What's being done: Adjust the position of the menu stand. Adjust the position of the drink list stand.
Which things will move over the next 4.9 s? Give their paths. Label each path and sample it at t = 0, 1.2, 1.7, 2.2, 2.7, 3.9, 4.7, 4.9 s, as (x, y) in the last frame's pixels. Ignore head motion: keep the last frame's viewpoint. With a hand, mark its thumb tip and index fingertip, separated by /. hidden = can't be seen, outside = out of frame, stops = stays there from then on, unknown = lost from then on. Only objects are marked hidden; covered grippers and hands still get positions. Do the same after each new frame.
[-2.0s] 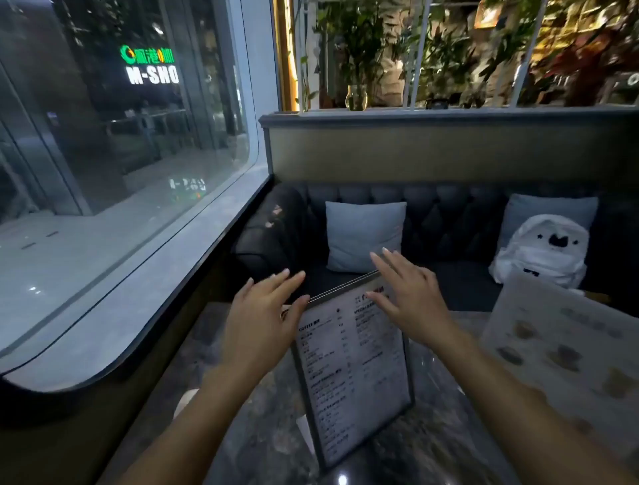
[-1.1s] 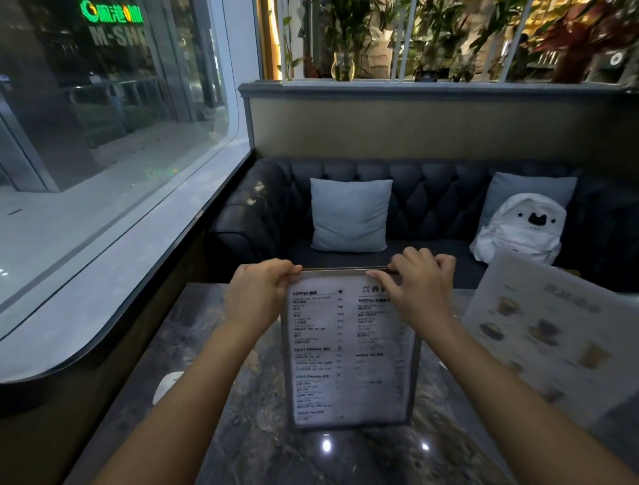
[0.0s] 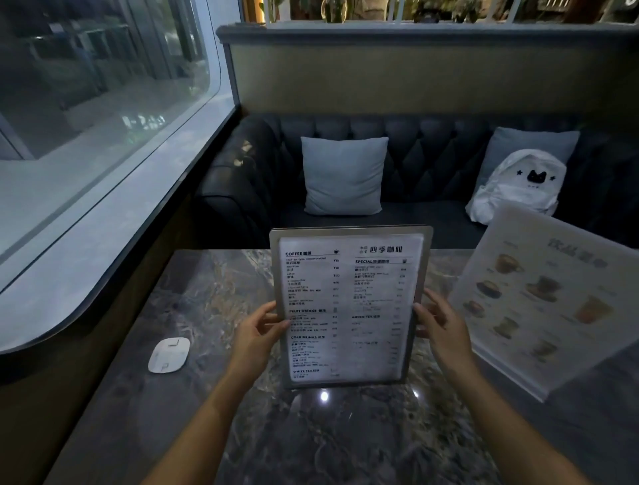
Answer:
clear acrylic illustrated drink list stand: (539, 300) (539, 300) (539, 300) (549, 300) (565, 300) (549, 303) (545, 311) (545, 311)
left hand: (288, 322)/(288, 305) (447, 215)/(433, 177) (555, 259)/(573, 212) (563, 264)/(582, 216) (528, 249)/(493, 206) (475, 283)/(482, 291) (413, 235)/(394, 215) (342, 234)/(319, 214)
right hand: (413, 305)/(415, 288) (563, 245)/(565, 228) (638, 290)/outside (638, 268)/outside outside (607, 290)/(601, 280) (637, 228)/outside (530, 233)/(551, 202)

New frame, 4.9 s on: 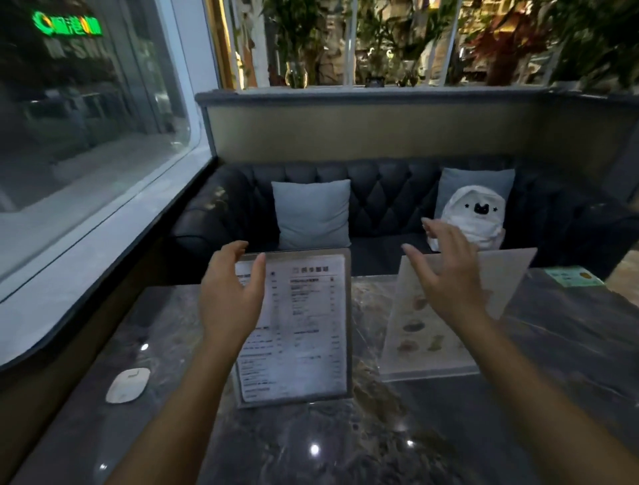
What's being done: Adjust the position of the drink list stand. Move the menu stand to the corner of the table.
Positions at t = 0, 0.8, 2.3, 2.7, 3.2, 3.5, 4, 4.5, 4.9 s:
gray-framed coffee menu stand: (291, 330) (284, 325) outside outside outside outside outside outside outside
left hand: (260, 254)/(245, 240) (225, 338)/(229, 322) outside outside outside outside outside outside outside
right hand: (407, 247)/(421, 223) (339, 311)/(336, 306) (122, 416)/(116, 400) (42, 475)/(20, 480) outside outside outside outside outside

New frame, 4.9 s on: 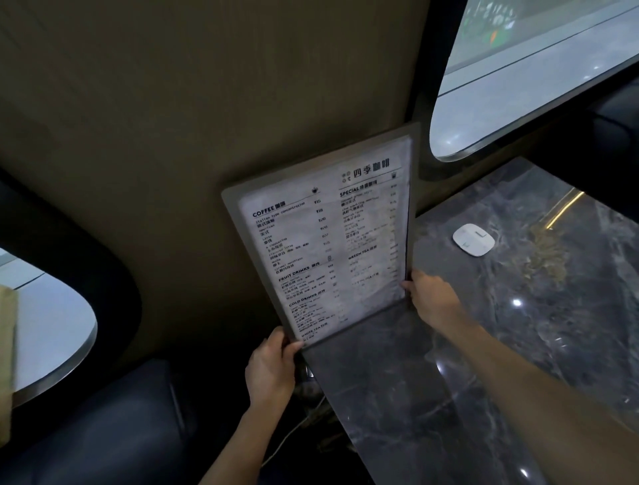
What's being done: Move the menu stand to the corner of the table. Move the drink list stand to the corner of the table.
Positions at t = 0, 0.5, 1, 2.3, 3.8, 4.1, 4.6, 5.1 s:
gray-framed coffee menu stand: (334, 240) (324, 230) (311, 231) stops
clear acrylic illustrated drink list stand: hidden hidden hidden outside outside (575, 209) (521, 190) (507, 165)
left hand: (296, 336)/(290, 335) (296, 328)/(287, 332) (402, 331)/(382, 309) outside (556, 240)/(544, 247) (483, 209)/(474, 220) (455, 192)/(450, 203) (472, 117)/(469, 118)
right hand: (402, 279)/(412, 285) (397, 269)/(408, 271) (456, 311)/(471, 292) outside outside (635, 219)/outside (563, 188)/(574, 188) (535, 164)/(545, 168)

